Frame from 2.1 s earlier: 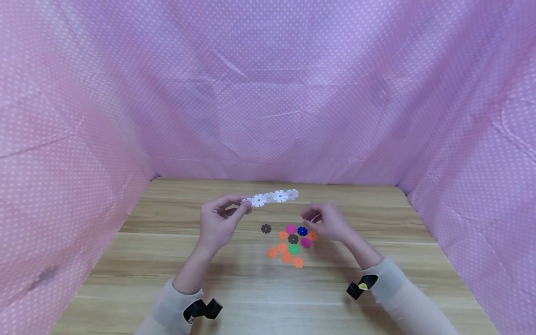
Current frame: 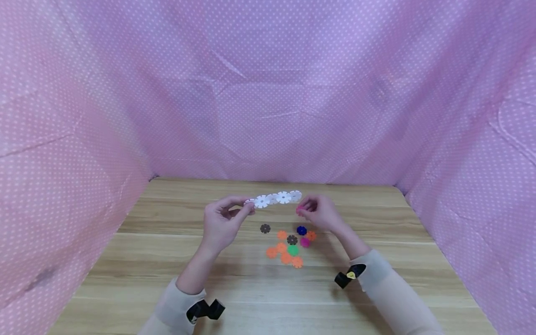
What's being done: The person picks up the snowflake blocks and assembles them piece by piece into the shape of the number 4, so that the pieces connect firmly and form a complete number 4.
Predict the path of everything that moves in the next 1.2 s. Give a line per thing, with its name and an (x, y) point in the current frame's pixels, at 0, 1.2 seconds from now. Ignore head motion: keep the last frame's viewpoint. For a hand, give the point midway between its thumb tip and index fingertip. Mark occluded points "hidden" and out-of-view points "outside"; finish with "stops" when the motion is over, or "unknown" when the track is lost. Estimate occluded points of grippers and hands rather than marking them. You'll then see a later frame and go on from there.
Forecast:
pink snowflake block: (301, 211) (305, 198)
right hand: (297, 213) (304, 194)

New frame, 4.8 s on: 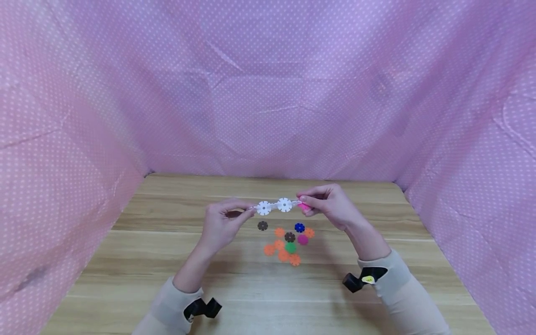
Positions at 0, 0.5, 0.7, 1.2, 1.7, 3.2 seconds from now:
white snowflake block chain: (275, 206) (273, 202) (268, 208) (261, 209) (258, 209) (248, 204)
pink snowflake block: (304, 205) (303, 202) (298, 205) (293, 203) (291, 204) (279, 201)
pink snowflake block: (302, 240) (302, 240) (302, 240) (302, 240) (302, 240) (303, 207)
left hand: (253, 211) (260, 205) (270, 210) (262, 210) (260, 211) (246, 205)
right hand: (300, 199) (298, 196) (294, 199) (300, 209) (302, 241) (298, 210)

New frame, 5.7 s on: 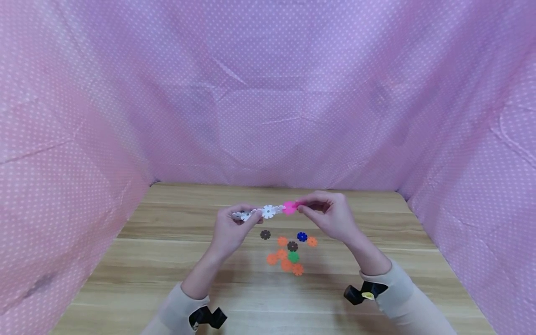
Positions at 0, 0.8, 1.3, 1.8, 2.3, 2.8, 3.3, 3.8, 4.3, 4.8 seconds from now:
white snowflake block chain: (258, 213) (273, 211) (278, 210) (276, 204) (273, 197) stops
pink snowflake block: (289, 207) (299, 196) (300, 192) (298, 186) (291, 177) (290, 177) (290, 176) stops
pink snowflake block: (298, 205) (308, 189) (309, 184) (306, 177) (300, 169) (299, 170) (299, 168) (298, 169) (298, 168) (296, 164)
left hand: (259, 214) (262, 221) (267, 226) (264, 221) (260, 217) stops
right hand: (296, 208) (306, 190) (307, 186) (305, 185) (305, 193) (302, 210) (298, 225) (298, 234) (299, 239) (298, 240)

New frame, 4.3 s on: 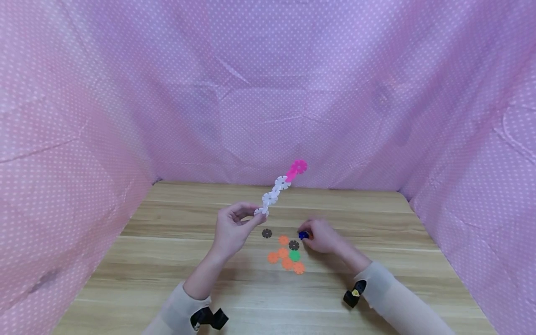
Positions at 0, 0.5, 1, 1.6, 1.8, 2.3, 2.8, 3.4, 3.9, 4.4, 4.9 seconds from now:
white snowflake block chain: (274, 195) (272, 193) (274, 193) (277, 193) (277, 193) (281, 197) (282, 198) (284, 201) (285, 200) (276, 193) (273, 190)
pink snowflake block: (291, 174) (290, 171) (295, 174) (298, 173) (299, 174) (304, 180) (306, 182) (309, 186) (311, 186) (301, 177) (297, 174)
pink snowflake block: (300, 167) (298, 163) (304, 167) (308, 167) (308, 167) (314, 173) (316, 174) (319, 180) (321, 180) (310, 171) (307, 168)
blue snowflake block: (303, 235) (303, 236) (301, 233) (292, 210) (289, 207) (276, 211) (273, 211) (274, 214) (275, 216) (270, 206) (266, 202)
right hand: (300, 238) (299, 239) (299, 237) (292, 213) (291, 211) (281, 216) (278, 215) (276, 220) (278, 220) (293, 221) (295, 235)

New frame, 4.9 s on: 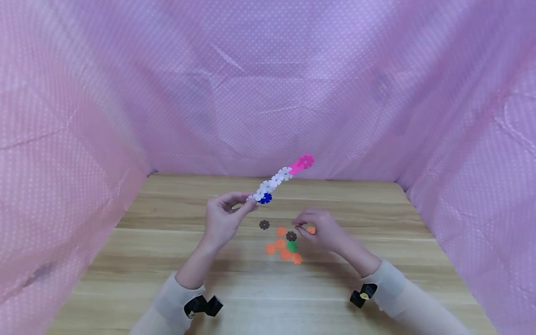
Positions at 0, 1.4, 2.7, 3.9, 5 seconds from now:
pink snowflake block: (296, 167) (294, 168) (302, 169) (305, 173) (305, 175)
pink snowflake block: (307, 161) (304, 161) (312, 163) (316, 167) (316, 168)
green snowflake block: (292, 247) (294, 247) (289, 200) (283, 199) (284, 201)
right hand: (294, 228) (292, 250) (290, 201) (285, 201) (285, 205)

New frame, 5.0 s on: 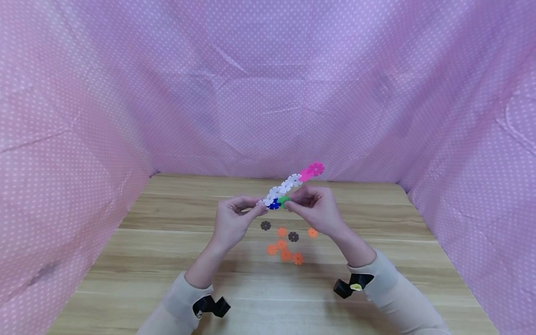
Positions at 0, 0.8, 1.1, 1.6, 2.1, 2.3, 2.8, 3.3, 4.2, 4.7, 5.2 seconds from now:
brown snowflake block: (293, 236) (293, 236) (293, 236) (293, 236) (293, 236) (293, 236) (295, 237) (300, 221) (298, 193) (295, 194) (294, 195)
right hand: (286, 204) (292, 207) (294, 213) (294, 226) (294, 237) (293, 239) (292, 240) (296, 222) (299, 197) (297, 199) (295, 200)

